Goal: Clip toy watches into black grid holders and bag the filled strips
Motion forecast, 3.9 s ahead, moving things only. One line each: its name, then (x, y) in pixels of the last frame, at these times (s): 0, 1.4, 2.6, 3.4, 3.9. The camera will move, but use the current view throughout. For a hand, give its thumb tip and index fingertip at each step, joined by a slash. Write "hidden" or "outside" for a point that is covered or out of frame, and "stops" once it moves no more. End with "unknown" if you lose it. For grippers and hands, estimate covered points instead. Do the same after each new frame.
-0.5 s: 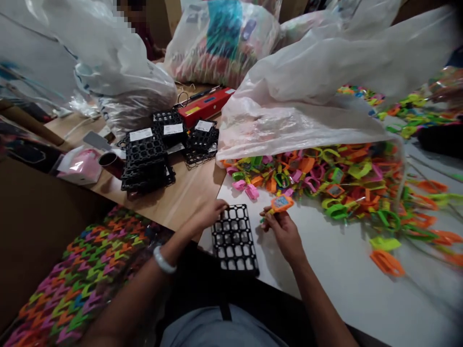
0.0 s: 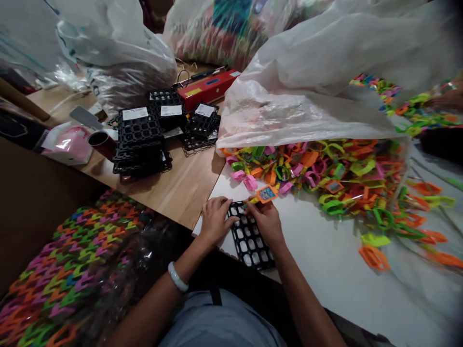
orange toy watch: (266, 194) (231, 200) (230, 195) stops
pink toy watch: (250, 182) (264, 174) (242, 192) (240, 195) (240, 196)
orange toy watch: hidden hidden (255, 175) (259, 192) (250, 196)
left hand: (234, 217)/(230, 201) (227, 207)/(228, 202) (226, 203)/(228, 203) stops
right hand: (244, 201)/(248, 199) (255, 181)/(254, 180) (251, 188)/(246, 183) (242, 199)/(245, 201) (243, 202)/(238, 196)

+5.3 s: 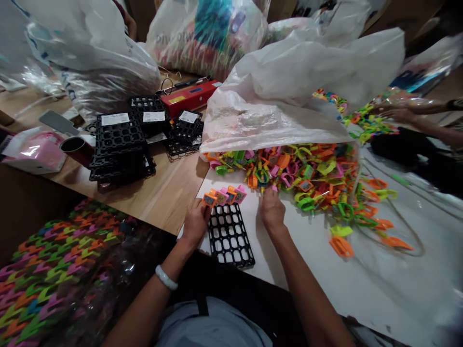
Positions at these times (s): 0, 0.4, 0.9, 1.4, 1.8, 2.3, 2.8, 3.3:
green toy watch: hidden hidden hidden (261, 193) (253, 189) stops
blue toy watch: hidden hidden hidden hidden (263, 197) (263, 197) (260, 200) (250, 208)
right hand: (264, 196)/(264, 194) (264, 201)/(269, 204) (277, 183)/(273, 183) (244, 202)/(248, 199) (240, 199)/(244, 196) (240, 199)/(241, 196) (259, 202)/(267, 207) (232, 220)/(235, 215)

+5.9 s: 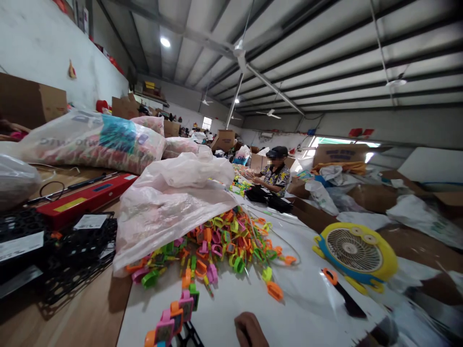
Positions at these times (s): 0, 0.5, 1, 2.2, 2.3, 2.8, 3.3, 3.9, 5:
orange toy watch: hidden hidden hidden (135, 336) (135, 341) (136, 345) (147, 344) (149, 345) hidden
pink toy watch: hidden hidden hidden (185, 303) (185, 304) (185, 305) (190, 304) (191, 303) (192, 320)
green toy watch: hidden hidden hidden (189, 293) (190, 295) (191, 295) (197, 296) (198, 296) (193, 306)
orange toy watch: hidden hidden hidden (200, 276) (200, 277) (217, 265) (184, 339) outside hidden
pink toy watch: hidden hidden hidden (212, 272) (212, 272) (212, 272) (212, 272) (212, 272) (205, 309)

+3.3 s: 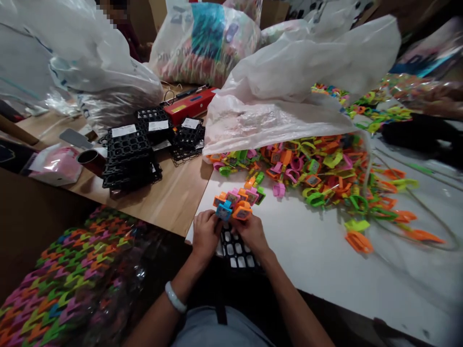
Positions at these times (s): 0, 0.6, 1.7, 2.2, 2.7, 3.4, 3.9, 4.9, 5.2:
pink toy watch: (279, 190) (279, 190) (263, 207) (268, 213) (248, 211) (243, 210) stops
green toy watch: hidden hidden hidden (262, 179) (262, 179) (262, 179) (262, 179) (278, 200) (274, 200)
left hand: (221, 220)/(221, 217) (220, 220)/(222, 217) (245, 204)/(245, 189) (248, 199)/(246, 184) (246, 197)/(245, 184) (249, 195)/(247, 181) (252, 195)/(251, 182) (256, 194)/(253, 180) (257, 194)/(253, 181)
right hand: (230, 218)/(230, 219) (233, 220)/(228, 217) (265, 206)/(255, 201) (275, 215)/(276, 215) (233, 217)/(232, 215) (235, 214)/(230, 212) (263, 196)/(257, 190) (274, 211)/(277, 217) (258, 210)/(260, 206)

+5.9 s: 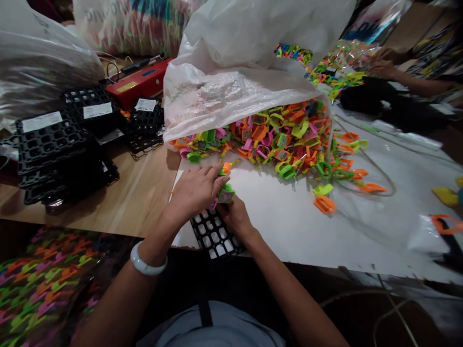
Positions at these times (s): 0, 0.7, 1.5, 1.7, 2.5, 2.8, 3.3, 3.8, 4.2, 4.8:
green toy watch: (226, 195) (215, 182) stops
green toy watch: hidden hidden hidden hidden hidden (247, 180) (251, 176) (229, 193) (211, 201) (221, 180)
pink toy watch: hidden hidden (226, 190) (226, 190) (226, 190) (226, 190) (226, 190) (226, 190) (226, 190) (252, 173)
left hand: (225, 179)/(221, 166) (228, 184)/(221, 168) (221, 185)/(213, 168) (222, 185)/(214, 168) (221, 186)/(213, 168) (214, 189)/(206, 171) (213, 184)/(210, 169) (211, 185)/(209, 169) (215, 189)/(210, 169) (219, 175)/(213, 157)
right hand: (214, 203)/(213, 200) (262, 174)/(261, 168) (283, 120)/(292, 112) unknown

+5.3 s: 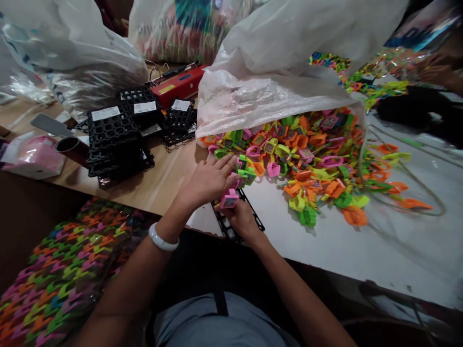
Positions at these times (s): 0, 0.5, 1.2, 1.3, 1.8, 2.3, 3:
pink toy watch: (229, 200) (221, 200) stops
orange toy watch: (257, 169) (257, 169) (265, 180) (264, 180) (265, 189) (242, 199) (234, 198)
left hand: (239, 175)/(236, 157) (240, 174)/(236, 157) (202, 201)/(198, 189) (209, 209)/(202, 197) (216, 207)/(217, 201) stops
right hand: (216, 206)/(216, 205) (215, 206)/(213, 203) (273, 187)/(266, 183) (279, 185)/(268, 178) (267, 203)/(269, 198) (232, 207)/(232, 207) (229, 205)/(222, 202)

